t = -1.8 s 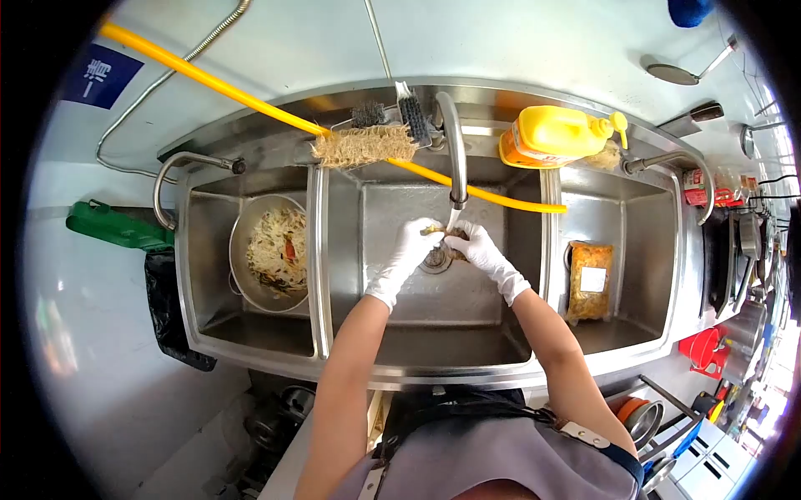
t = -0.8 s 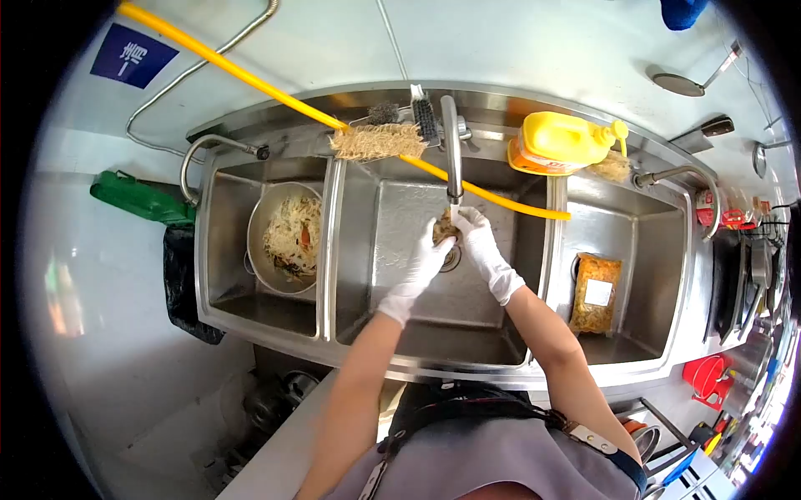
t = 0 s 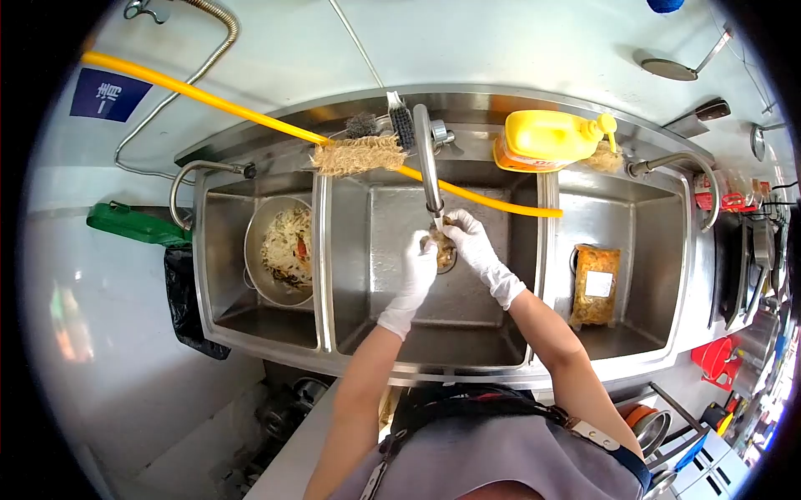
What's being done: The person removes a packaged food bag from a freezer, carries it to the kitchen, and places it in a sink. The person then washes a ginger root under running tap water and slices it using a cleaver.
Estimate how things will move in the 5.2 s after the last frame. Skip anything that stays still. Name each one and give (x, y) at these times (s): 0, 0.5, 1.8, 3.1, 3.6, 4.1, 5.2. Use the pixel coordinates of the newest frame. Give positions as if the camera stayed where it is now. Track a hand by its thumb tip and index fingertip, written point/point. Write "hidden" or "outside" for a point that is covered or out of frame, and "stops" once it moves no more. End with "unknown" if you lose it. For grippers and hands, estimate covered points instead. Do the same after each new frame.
ginger root: (443, 244) (442, 227) (442, 232) (441, 240) (443, 216) (445, 219) (427, 214)
left hand: (431, 240)/(431, 239) (443, 229)/(440, 226) (445, 238)/(443, 228) (424, 212)/(435, 213) (437, 223)/(436, 216) stops

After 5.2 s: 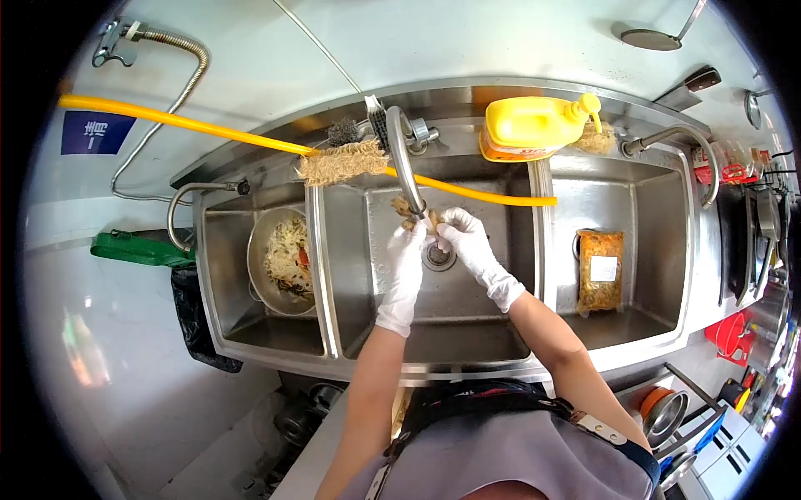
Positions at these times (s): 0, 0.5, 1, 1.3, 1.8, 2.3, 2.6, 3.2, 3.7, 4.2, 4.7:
ginger root: (416, 216) (424, 230) (430, 231) (438, 246) (439, 248) (435, 238) (441, 230) (411, 219) (424, 226) (421, 231) (434, 231)
left hand: (420, 223)/(423, 219) (414, 226)/(424, 228) (434, 234)/(424, 225) (424, 226)/(427, 226) (420, 227)/(424, 224) (427, 234)/(426, 228) (432, 234)/(436, 225) (408, 218)/(418, 217) (416, 221)/(429, 217) (418, 221)/(422, 215) (418, 222)/(434, 233)
right hand: (440, 227)/(439, 224) (440, 236)/(437, 224) (439, 230)/(434, 220) (435, 235)/(432, 225) (435, 220)/(433, 226) (441, 217)/(435, 214) (446, 214)/(441, 207) (434, 224)/(433, 219) (442, 221)/(436, 229) (436, 240)/(430, 226) (443, 231)/(439, 221)

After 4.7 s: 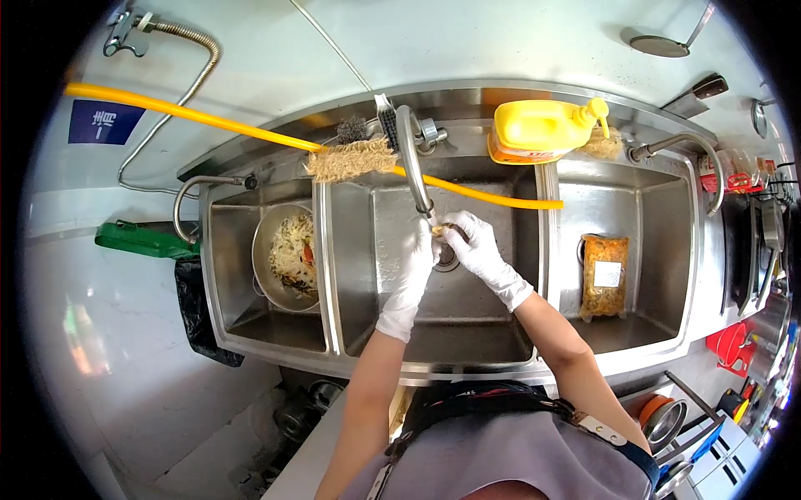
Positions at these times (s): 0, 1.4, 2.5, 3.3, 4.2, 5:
left hand: (424, 222)/(440, 233) (439, 236)/(437, 227) (422, 222)/(428, 221) (437, 239)/(445, 217) (434, 218)/(436, 219) (435, 225)/(438, 217)
right hand: (449, 232)/(445, 222) (445, 232)/(444, 222) (434, 239)/(433, 245) (452, 216)/(448, 229) (447, 217)/(441, 219) (448, 219)/(439, 226)

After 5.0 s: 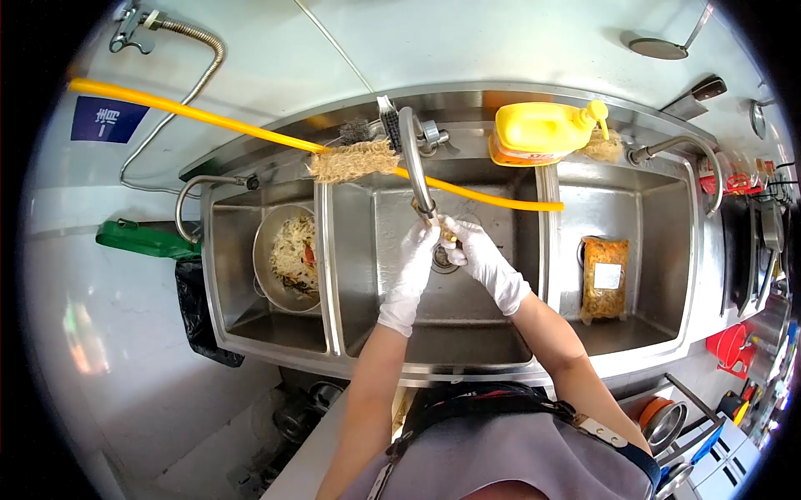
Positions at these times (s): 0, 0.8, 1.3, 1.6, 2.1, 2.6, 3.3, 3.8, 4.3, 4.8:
ginger root: (447, 235) (440, 232) (446, 238) (447, 234) (438, 242) (436, 257) (482, 304) (518, 319) (599, 292) (651, 286)
steel cleaver with dark handle: (686, 105) (686, 105) (686, 105) (686, 105) (686, 105) (686, 105) (680, 104) (705, 106) (748, 239) (719, 306)
metal faucet handle: (434, 134) (434, 134) (434, 134) (434, 134) (438, 136) (452, 136) (459, 137) (459, 137) hidden hidden
left hand: (436, 227)/(440, 219) (430, 224)/(425, 213) (441, 227)/(441, 220) (438, 224)/(442, 224) (437, 234)/(442, 219) (442, 263)/(443, 249) (483, 309)/(474, 295) (518, 333)/(507, 316) (593, 313)/(591, 308) (647, 293)/(645, 285)
right hand: (450, 221)/(441, 228) (449, 228)/(446, 236) (448, 226)/(455, 229) (464, 185)/(473, 175) (457, 152)/(459, 151) (476, 150)/(480, 148) (706, 102)/(702, 94) (757, 116)/(756, 109) (777, 301)/(781, 296) (730, 375)/(734, 369)

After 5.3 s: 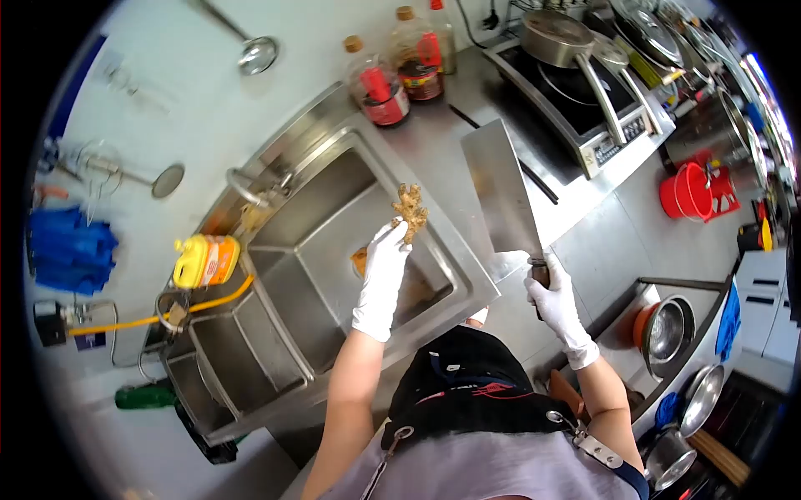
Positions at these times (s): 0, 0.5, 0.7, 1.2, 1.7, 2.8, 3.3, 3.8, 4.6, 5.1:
ginger root: (409, 211) (482, 188) (487, 195) (495, 196) (492, 191) (491, 190) (490, 191) (489, 191) (491, 196) (486, 201)
steel cleaver with dark handle: (502, 190) (523, 188) (516, 192) (515, 187) (523, 184) (514, 188) (510, 194) (508, 184) (489, 184) (495, 191)
left hand: (402, 227)/(402, 221) (485, 200)/(479, 196) (486, 202)/(483, 199) (494, 200)/(489, 196) (487, 194)/(481, 184) (492, 188)/(486, 177) (489, 189)/(484, 179) (489, 189)/(485, 178) (489, 190)/(481, 185) (484, 192)/(479, 189)
right hand: (530, 280)/(532, 259) (538, 260)/(547, 248) (536, 255)/(542, 245) (538, 243)/(542, 234) (546, 241)/(549, 228) (538, 240)/(544, 236) (535, 241)/(542, 241) (532, 230)/(536, 229) (515, 232)/(525, 231) (520, 243)/(529, 243)

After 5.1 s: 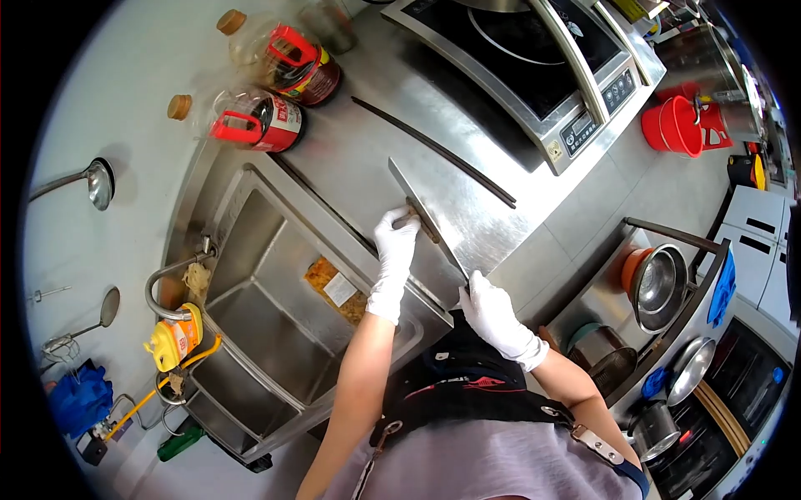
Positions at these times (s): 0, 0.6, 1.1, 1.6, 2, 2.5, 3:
steel cleaver with dark handle: (427, 219) (416, 206) (454, 205) (333, 222) (149, 303) (120, 274) (118, 240)
left hand: (415, 216)/(409, 209) (407, 217)/(404, 210) (389, 206)/(383, 195) (337, 264)/(330, 257) (234, 427)/(228, 434) (281, 423)/(277, 419) (266, 410)/(263, 402)
right hand: (463, 291)/(473, 291) (454, 275)/(464, 273) (491, 291)/(501, 283) (469, 295)/(443, 272) (147, 268)/(140, 263) (102, 248)/(100, 244) (139, 251)/(138, 248)

